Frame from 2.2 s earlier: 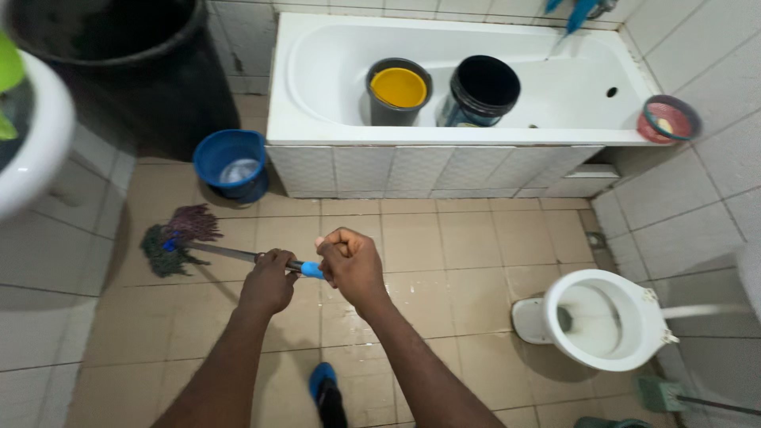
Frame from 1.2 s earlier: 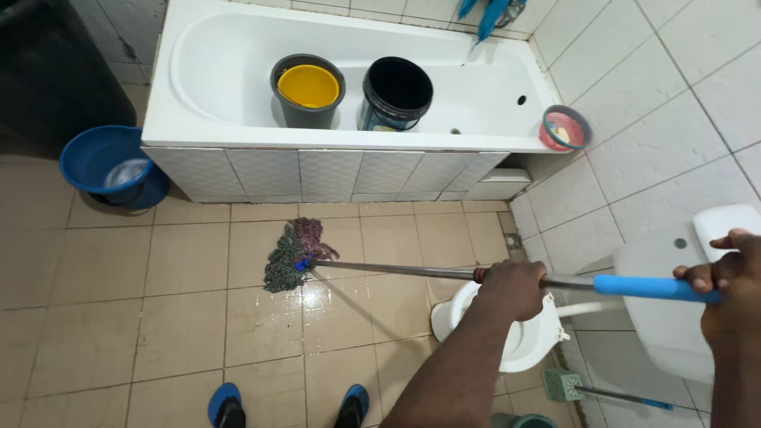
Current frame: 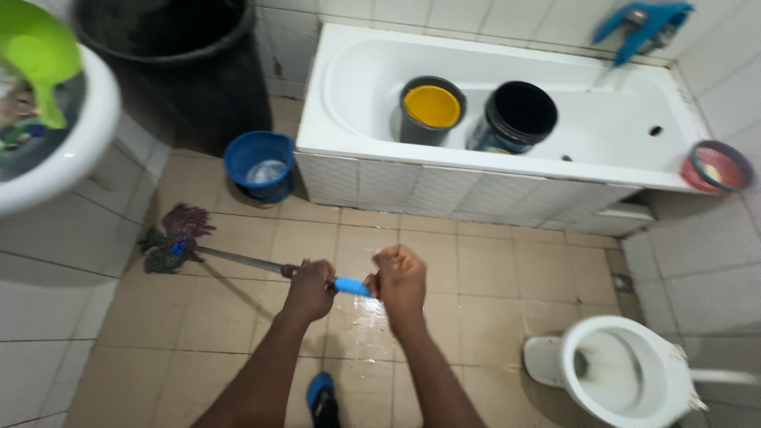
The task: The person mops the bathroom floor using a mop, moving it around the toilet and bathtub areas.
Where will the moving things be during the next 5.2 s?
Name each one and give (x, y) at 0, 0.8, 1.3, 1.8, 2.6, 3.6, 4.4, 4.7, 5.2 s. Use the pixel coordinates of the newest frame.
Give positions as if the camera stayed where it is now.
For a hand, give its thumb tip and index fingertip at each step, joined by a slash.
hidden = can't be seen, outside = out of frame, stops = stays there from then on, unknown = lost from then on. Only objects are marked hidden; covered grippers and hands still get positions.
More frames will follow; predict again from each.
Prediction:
string mop with metal pole and blue grip: (247, 262) (598, 306) (596, 299) (376, 247) (250, 273) (633, 316) (382, 285) (243, 284) (236, 278)
left hand: (333, 289)/(333, 274) (703, 333)/(713, 320) (724, 338)/(715, 331) (460, 249)/(454, 247) (341, 270)/(338, 270) (731, 343)/(718, 335) (462, 289)/(452, 284) (316, 295)/(310, 291) (311, 251)/(304, 248)
right hand: (376, 252)/(375, 260) outside outside (538, 197)/(538, 205) (379, 233)/(373, 244) outside (546, 253)/(538, 252) (352, 269)/(341, 270) (335, 194)/(329, 202)

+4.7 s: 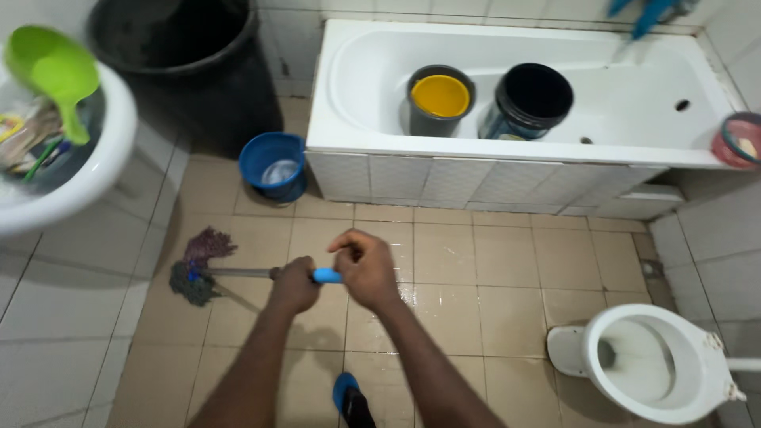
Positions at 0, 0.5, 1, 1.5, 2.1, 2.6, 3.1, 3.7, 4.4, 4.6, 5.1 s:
string mop with metal pole and blue grip: (244, 272) (237, 267) (451, 265) (690, 289) (590, 263) (341, 247) (241, 272) (567, 297) (758, 304) (669, 287) (623, 275)
left hand: (318, 282)/(312, 279) (311, 240)/(305, 238) (531, 234)/(533, 220) outside (734, 292)/(729, 274) (435, 248)/(423, 243) (320, 279)/(314, 269) (714, 335)/(703, 330) (666, 301)/(680, 273) (555, 230)/(566, 197) (546, 255)/(564, 236)
right hand: (341, 253)/(331, 254) (319, 182)/(313, 190) (642, 179)/(633, 185) outside outside (487, 208)/(476, 206) (329, 245)/(328, 255) outside (721, 293)/(721, 286) (613, 336)/(631, 332) (569, 356)/(582, 349)

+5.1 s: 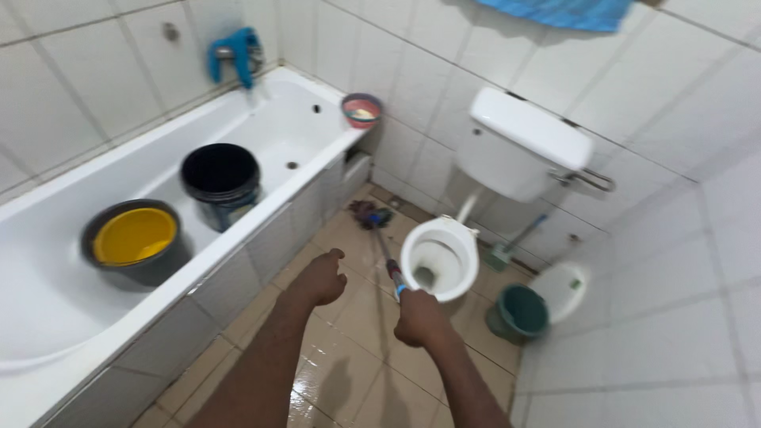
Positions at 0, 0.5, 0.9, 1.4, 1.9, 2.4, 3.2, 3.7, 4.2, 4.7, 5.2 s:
string mop with metal pole and blue grip: (385, 247) (357, 398) outside outside outside outside outside outside outside outside outside
left hand: (343, 276)/(340, 253) (321, 372)/(319, 346) outside outside outside outside outside outside outside outside outside
right hand: (410, 323)/(411, 309) outside/(386, 427) outside outside outside outside outside outside outside outside outside

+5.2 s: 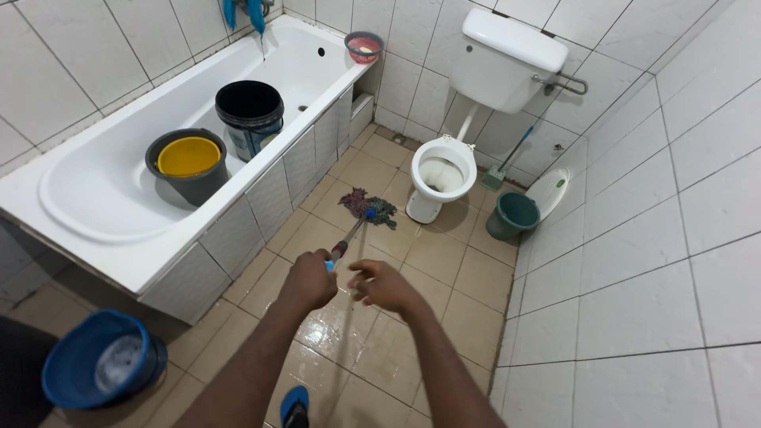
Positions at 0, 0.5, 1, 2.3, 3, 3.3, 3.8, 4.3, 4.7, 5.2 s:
string mop with metal pole and blue grip: (353, 231) (346, 184) (360, 164) (385, 91) (380, 107) (382, 145) (386, 166) (371, 145) (367, 141) (361, 147)
left hand: (334, 275)/(327, 257) (311, 232)/(320, 217) (329, 219)/(338, 199) (365, 127)/(363, 119) (350, 140)/(350, 135) (353, 180)/(349, 177) (366, 182)/(362, 187) (352, 193)/(351, 187) (348, 192)/(347, 183) (328, 185)/(327, 181)
right hand: (359, 290)/(352, 268) (397, 258)/(392, 253) (409, 220)/(405, 218) (427, 167)/(425, 169) (425, 156)/(420, 160) (442, 185)/(436, 182) (432, 200)/(426, 197) (418, 200)/(413, 198) (420, 223)/(417, 221) (411, 215)/(407, 212)

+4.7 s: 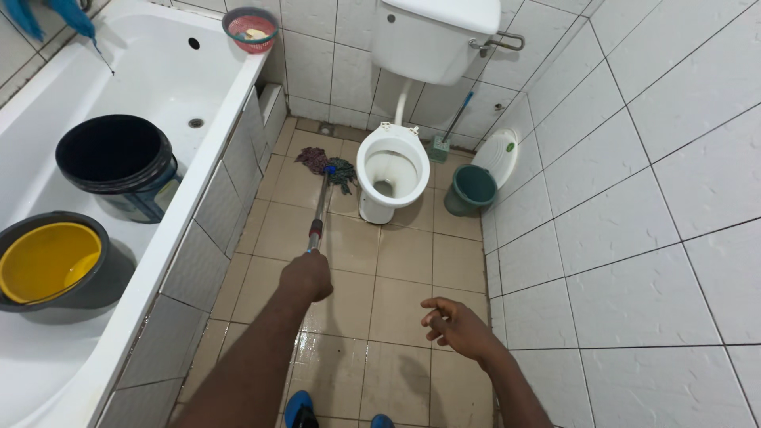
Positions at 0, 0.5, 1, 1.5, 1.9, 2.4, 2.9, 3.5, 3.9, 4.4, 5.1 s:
string mop with metal pole and blue grip: (322, 202) (322, 227) (395, 341) (375, 299) (346, 252) (386, 336) (328, 247) (338, 221) (312, 209) (338, 182) (349, 189)
left hand: (318, 284)/(312, 266) (292, 302)/(288, 288) (386, 390)/(367, 366) (401, 371)/(388, 353) (349, 329)/(332, 315) (439, 384)/(424, 382) (340, 326)/(327, 311) (395, 282)/(394, 293) (342, 242)/(340, 265) (241, 221)/(250, 228) (296, 229)/(298, 236)
right hand: (432, 318)/(423, 307) (420, 313)/(408, 301) (457, 350)/(440, 331) (475, 349)/(459, 335) (444, 345)/(431, 331) (451, 344)/(434, 328) (413, 313)/(401, 303) (381, 292)/(389, 259) (341, 277)/(359, 258) (366, 276)/(373, 250) (404, 235)/(404, 226)

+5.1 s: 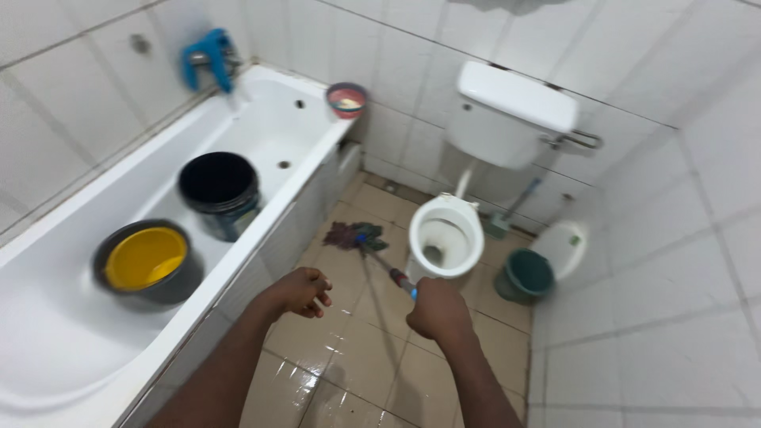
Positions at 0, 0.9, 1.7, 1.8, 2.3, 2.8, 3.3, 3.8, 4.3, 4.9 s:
string mop with metal pole and blue grip: (380, 260) (405, 273) outside outside outside (425, 318) (421, 283) (406, 271) (359, 293) (23, 397)
left hand: (327, 284)/(327, 290) outside outside outside outside outside outside outside outside outside
right hand: (422, 319)/(426, 310) (437, 338)/(440, 325) outside outside (647, 421)/(641, 414) (477, 273)/(480, 268) (431, 267)/(432, 264) (413, 242)/(416, 252) (378, 207)/(383, 228) outside

